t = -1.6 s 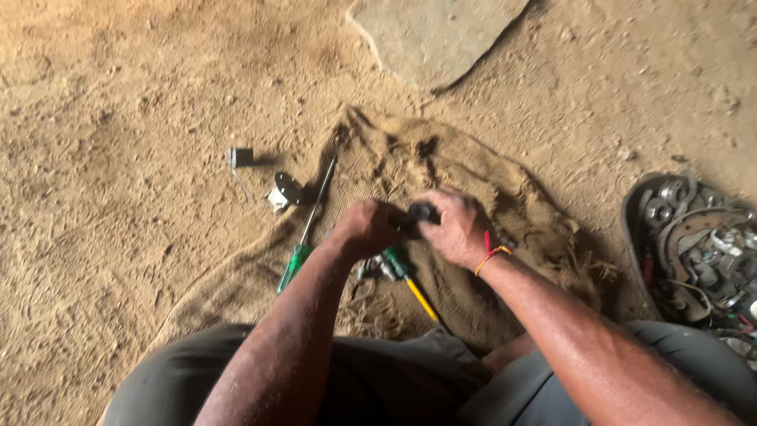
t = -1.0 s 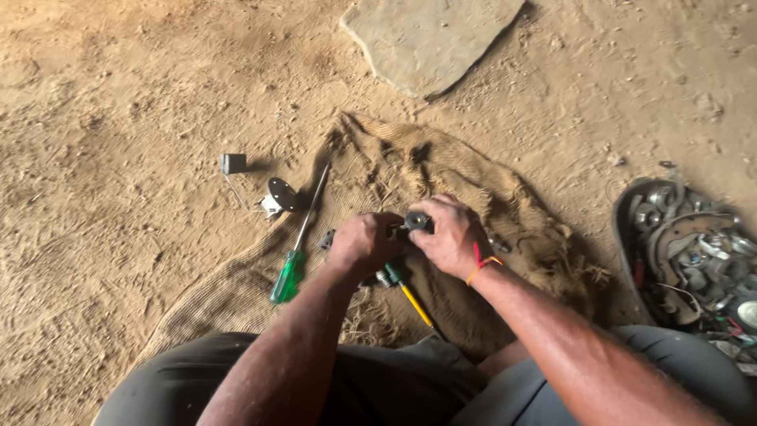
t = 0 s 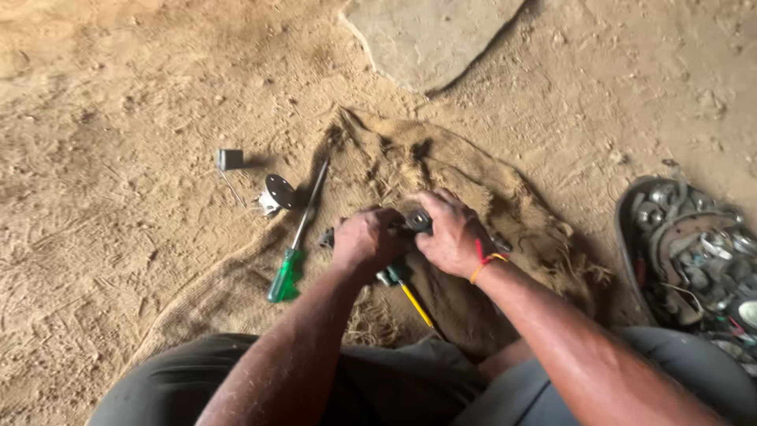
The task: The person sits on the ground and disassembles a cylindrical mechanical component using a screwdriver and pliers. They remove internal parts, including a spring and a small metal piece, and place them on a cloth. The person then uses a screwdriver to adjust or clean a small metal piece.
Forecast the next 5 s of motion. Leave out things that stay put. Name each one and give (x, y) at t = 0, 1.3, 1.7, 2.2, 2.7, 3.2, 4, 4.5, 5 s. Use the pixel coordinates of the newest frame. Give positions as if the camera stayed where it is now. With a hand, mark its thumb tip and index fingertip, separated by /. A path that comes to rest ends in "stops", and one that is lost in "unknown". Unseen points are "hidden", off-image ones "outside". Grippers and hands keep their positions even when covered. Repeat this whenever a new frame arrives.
left hand: (411, 241)/(401, 221) (408, 235)/(403, 214) (408, 243)/(401, 217) (416, 247)/(401, 216) (408, 239)/(401, 214) (405, 232)/(402, 212) (399, 224)/(390, 223) (390, 229)/(401, 202) (405, 235)/(398, 225)
right hand: (423, 229)/(414, 193) (418, 232)/(419, 208) (416, 232)/(423, 213) (416, 237)/(409, 216) (415, 234)/(418, 210) (417, 230)/(417, 211) (412, 221)/(434, 210) (421, 225)/(424, 203) (417, 222)/(426, 202)

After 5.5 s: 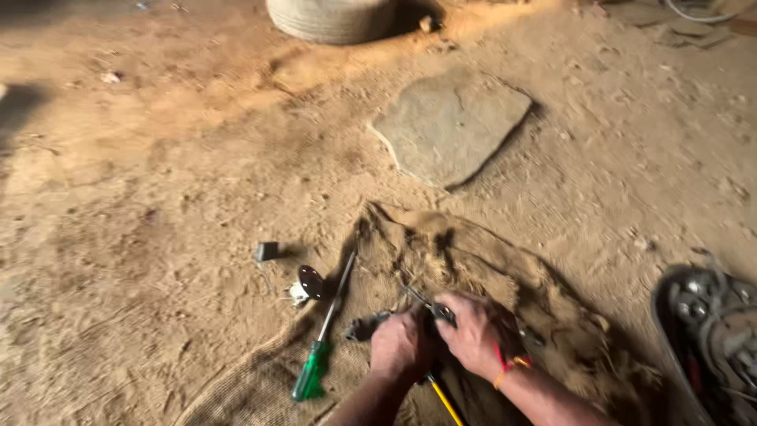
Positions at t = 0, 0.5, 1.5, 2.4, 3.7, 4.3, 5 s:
dark cylindrical mechanical component with metal lever: (433, 316) (430, 323) (427, 316) (417, 309) stops
right hand: (440, 323)/(441, 301) (428, 329)/(451, 312) (435, 323)/(440, 305) (421, 318)/(431, 298) stops

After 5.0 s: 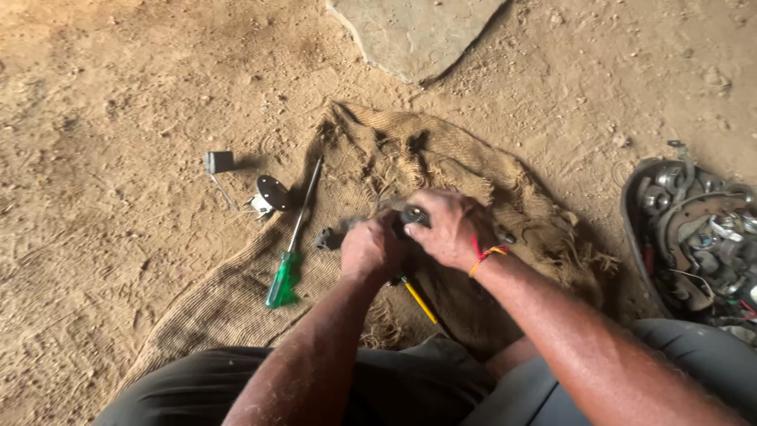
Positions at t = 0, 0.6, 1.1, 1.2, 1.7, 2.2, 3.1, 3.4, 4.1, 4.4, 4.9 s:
right hand: (406, 228)/(414, 211) (404, 230)/(425, 214) (405, 228)/(415, 208) (409, 230)/(432, 222) (408, 226)/(418, 209) (410, 225)/(416, 208) (412, 229)/(411, 206) (407, 229)/(408, 203) (411, 228)/(409, 203) (405, 228)/(405, 201) (409, 228)/(417, 218)

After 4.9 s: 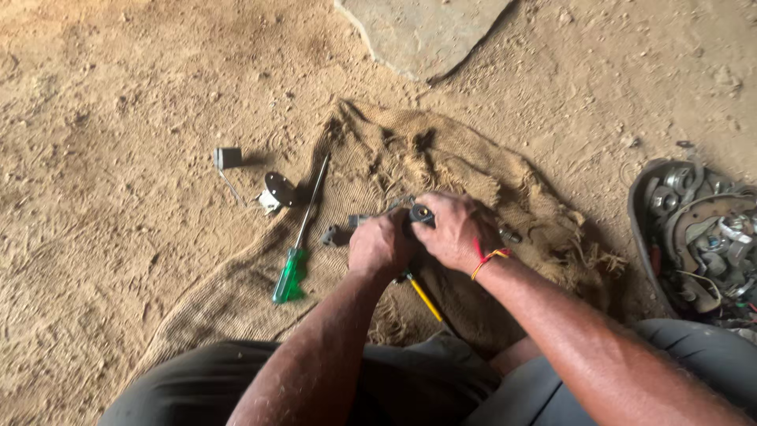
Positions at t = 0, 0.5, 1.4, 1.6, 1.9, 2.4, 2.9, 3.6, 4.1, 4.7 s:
left hand: (412, 234)/(407, 223) (416, 233)/(407, 218) (416, 234)/(405, 208) (419, 233)/(405, 214) (418, 231)/(408, 216) (417, 232)/(410, 213) (411, 229)/(407, 217) (420, 233)/(410, 215) (404, 230)/(401, 217) (412, 232)/(408, 219)
right hand: (415, 226)/(423, 217) (415, 226)/(419, 202) (420, 226)/(420, 210) (417, 227)/(419, 206) (418, 227)/(423, 210) (420, 230)/(425, 208) (421, 227)/(433, 216) (419, 223)/(427, 207) (416, 226)/(425, 212) (416, 228)/(424, 216)

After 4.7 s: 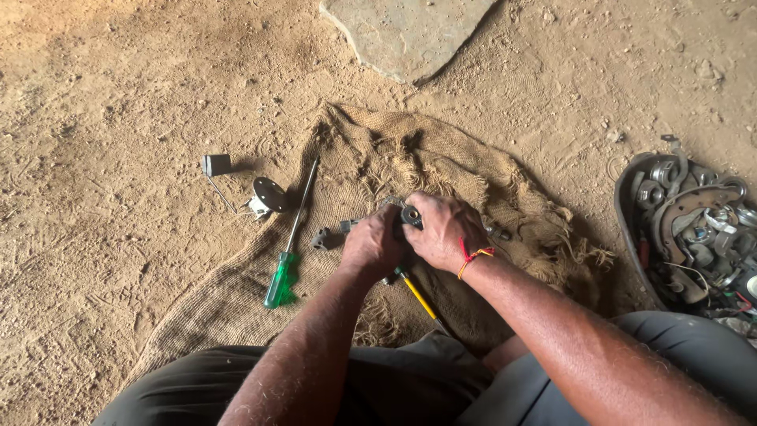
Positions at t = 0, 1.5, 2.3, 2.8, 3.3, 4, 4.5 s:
right hand: (407, 229)/(415, 216) (405, 227)/(412, 208) (405, 221)/(408, 209) (408, 229)/(417, 214) (398, 219)/(428, 217) (400, 225)/(401, 201) (399, 222)/(398, 198)

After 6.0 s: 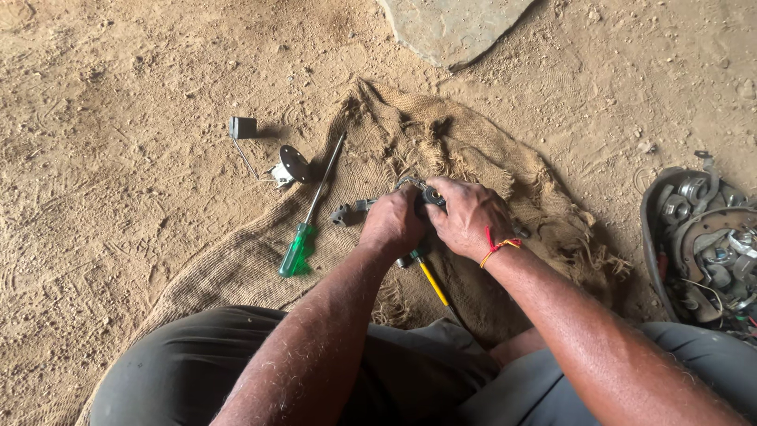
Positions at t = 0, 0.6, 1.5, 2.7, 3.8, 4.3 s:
right hand: (429, 207)/(430, 182) (428, 204)/(437, 184) (427, 205)/(453, 200) (430, 202)/(440, 185) (432, 206)/(448, 194) (436, 212)/(441, 193)

